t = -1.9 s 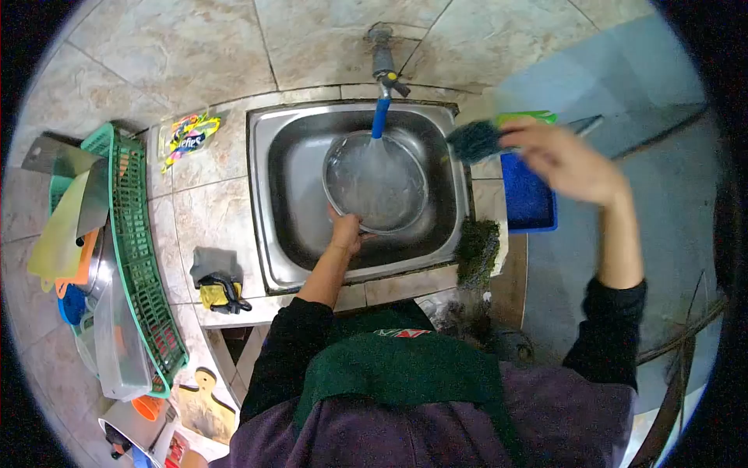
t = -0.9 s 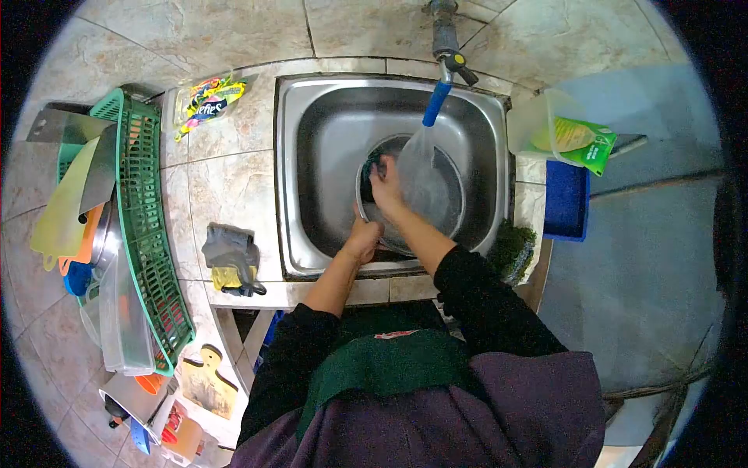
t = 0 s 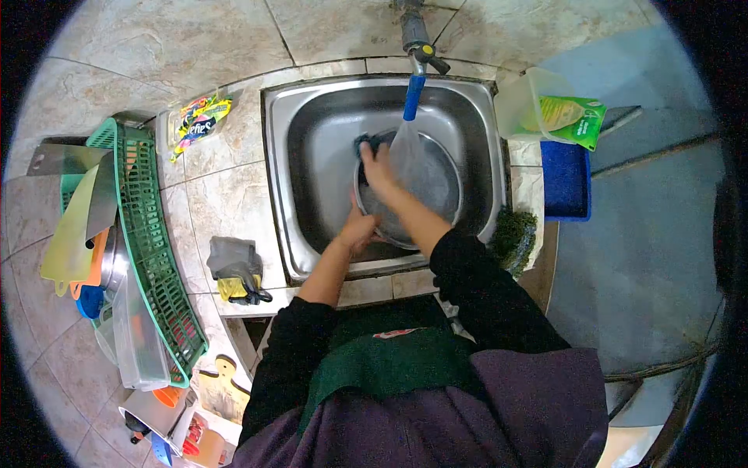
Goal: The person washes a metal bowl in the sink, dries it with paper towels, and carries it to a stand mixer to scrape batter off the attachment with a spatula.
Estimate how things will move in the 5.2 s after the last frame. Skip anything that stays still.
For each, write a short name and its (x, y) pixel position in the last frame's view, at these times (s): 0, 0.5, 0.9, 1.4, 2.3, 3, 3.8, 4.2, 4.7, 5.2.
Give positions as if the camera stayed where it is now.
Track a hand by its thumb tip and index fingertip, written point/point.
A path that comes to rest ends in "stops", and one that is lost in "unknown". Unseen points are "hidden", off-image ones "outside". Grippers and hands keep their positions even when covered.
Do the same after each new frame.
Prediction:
stainless steel bowl: (408, 188) (403, 185) (399, 178) (401, 164) (400, 170) (402, 172) (398, 179) (395, 179) (407, 177) (378, 170)
dark green scouring cloth: (367, 146) (373, 217) (358, 159) (359, 184) (428, 149) (370, 211) (385, 214) (361, 178) (385, 222) (360, 204)
left hand: (378, 221)/(357, 190) (360, 184)/(373, 191) (362, 188)/(351, 178) (351, 157)/(353, 148) (365, 160)/(379, 125) (363, 188)/(362, 138) (367, 200)/(355, 156) (361, 201)/(346, 162) (381, 190)/(369, 151) (346, 190)/(347, 141)
right hand: (359, 146)/(381, 143) (374, 228)/(368, 215) (361, 166)/(371, 147) (356, 188)/(358, 172) (445, 165)/(444, 161) (380, 230)/(370, 210) (385, 214)/(388, 192) (355, 203)/(351, 174) (382, 213)/(382, 203) (359, 224)/(353, 213)

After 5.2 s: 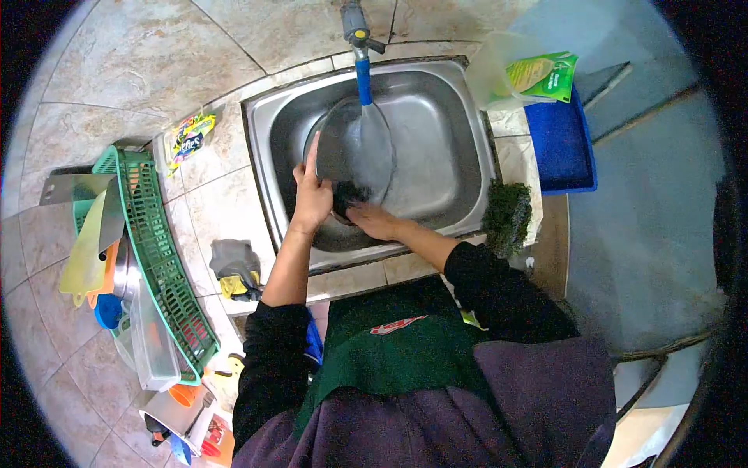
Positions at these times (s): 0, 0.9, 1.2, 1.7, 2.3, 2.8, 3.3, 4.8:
stainless steel bowl: (351, 158) (324, 146) (328, 170) (382, 168) (371, 171) (348, 160) (365, 153) (361, 151)
dark green scouring cloth: (347, 195) (321, 201) (357, 158) (338, 181) (339, 185) (385, 157) (345, 206) (456, 133)
left hand: (323, 181)/(315, 135) (289, 189)/(291, 128) (296, 193)/(288, 143) (333, 203)/(331, 181) (335, 204)/(332, 184) (327, 199)/(300, 163) (334, 179)/(343, 175) (268, 172)/(288, 162)
right hand: (347, 214)/(342, 205) (317, 206)/(321, 193) (359, 186)/(359, 175) (352, 211)/(333, 186) (349, 222)/(333, 194) (375, 187)/(381, 166) (358, 218)/(350, 198) (445, 131)/(425, 132)

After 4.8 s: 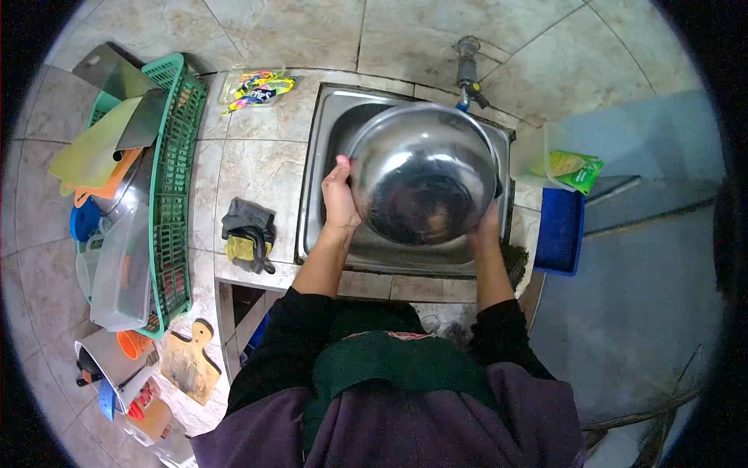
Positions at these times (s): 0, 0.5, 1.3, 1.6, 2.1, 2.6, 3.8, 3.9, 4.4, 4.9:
stainless steel bowl: (423, 174) (405, 164) (371, 170) (391, 216) (415, 202) (449, 209) (376, 167) (371, 162) (380, 159) (364, 155)
dark green scouring cloth: (497, 190) (474, 196) (427, 209) (457, 200) (479, 218) (508, 223) (416, 192) (407, 195) (406, 219) (395, 246)
left hand: (339, 155)/(361, 156) (317, 182)/(345, 169) (286, 193)/(317, 179) (352, 245)/(332, 249) (384, 237)/(380, 223) (396, 194)/(398, 159) (326, 207)/(321, 149) (320, 206)/(317, 148) (320, 216)/(322, 162) (308, 220)/(293, 172)
right hand: (490, 185)/(471, 179) (424, 219)/(412, 211) (393, 221)/(421, 193) (471, 196)/(435, 185) (464, 220)/(471, 227) (493, 226)/(498, 237) (426, 173)/(427, 177) (419, 170)/(418, 174) (387, 221)/(399, 207) (382, 230)/(381, 229)

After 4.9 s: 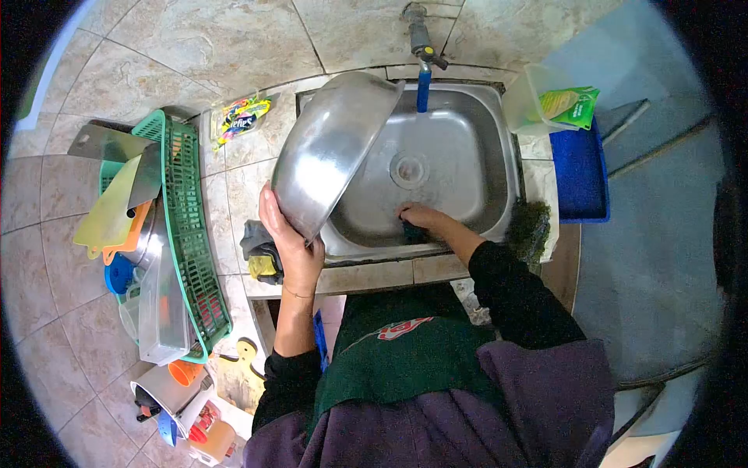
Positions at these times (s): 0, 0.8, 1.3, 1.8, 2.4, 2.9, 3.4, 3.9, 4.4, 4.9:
stainless steel bowl: (335, 152) (310, 146) (312, 141) (307, 137) (296, 151) (291, 177) (262, 242) (267, 248) (360, 143) (278, 350)
dark green scouring cloth: (413, 229) (411, 228) (419, 218) (430, 201) hidden hidden hidden hidden hidden hidden
left hand: (304, 226)/(268, 188) (292, 224)/(244, 202) (296, 219)/(248, 200) (297, 219)/(244, 200) (289, 230)/(248, 213) (288, 251)/(244, 229) (285, 267)/(232, 253) (302, 264)/(243, 273) (297, 328)/(292, 363) (290, 424)/(245, 428)
right hand: (396, 217)/(396, 216) (412, 233)/(413, 226) (410, 230)/(416, 229) (419, 204)/(427, 197) (540, 63)/(548, 56) (430, 63)/(459, 74) (433, 54)/(454, 46) (459, 53)/(456, 53) (446, 138)/(450, 129) (319, 289)/(320, 265)

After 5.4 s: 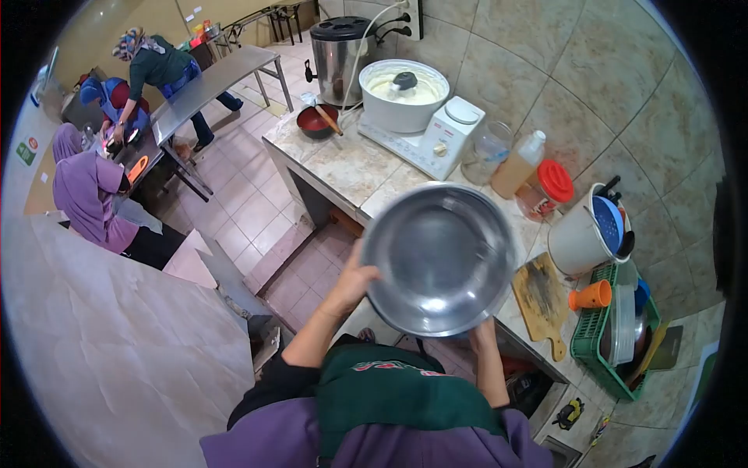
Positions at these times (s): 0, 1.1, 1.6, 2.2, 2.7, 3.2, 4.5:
stainless steel bowl: (438, 260) (340, 181) (254, 169) (212, 167) (229, 120) (240, 115) (290, 52)
white mixer control knob: (441, 150) (442, 150) (448, 155) (466, 172) (451, 163) hidden hidden
left hand: (379, 272)/(375, 237) (305, 196)/(305, 188) (218, 183)/(223, 176) (186, 189)/(189, 186) (204, 132)/(209, 133) (223, 123)/(227, 129) (272, 48)/(274, 49)
right hand: (476, 300)/(471, 293) (437, 152)/(438, 165) (444, 154)/(443, 165) (462, 172)/(462, 180) (431, 187)/(447, 190) (301, 204)/(306, 211) (312, 59)/(314, 64)

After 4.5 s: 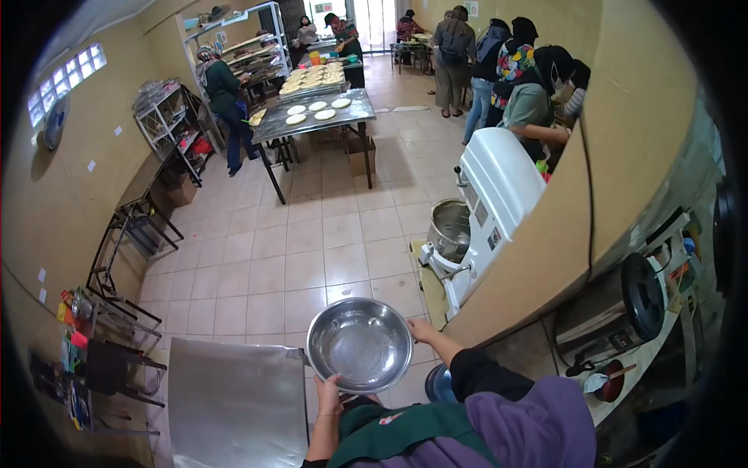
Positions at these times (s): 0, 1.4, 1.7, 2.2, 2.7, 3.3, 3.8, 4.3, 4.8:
stainless steel bowl: (359, 345) (375, 167) (369, 182) (371, 168) (432, 90) (558, 118) (553, 130) (552, 130) (562, 132)
white paper towels: hidden (594, 227) (594, 227) (594, 227) (597, 211) (597, 230) (609, 202) (620, 182) (574, 145)
left hand: (339, 376)/(329, 369) (360, 173)/(362, 177) (360, 188)/(358, 191) (368, 172)/(360, 177) (417, 96)/(413, 99) (540, 122)/(543, 124) (538, 133)/(535, 127) (538, 133)/(533, 129) (543, 136)/(542, 128)
right hand: (405, 323)/(409, 326) (471, 119)/(479, 112) (558, 171)/(566, 172) (591, 214)/(594, 220) (604, 197)/(609, 199) (588, 220)/(590, 227) (615, 189)/(615, 195) (620, 170)/(621, 174) (559, 140)/(566, 130)

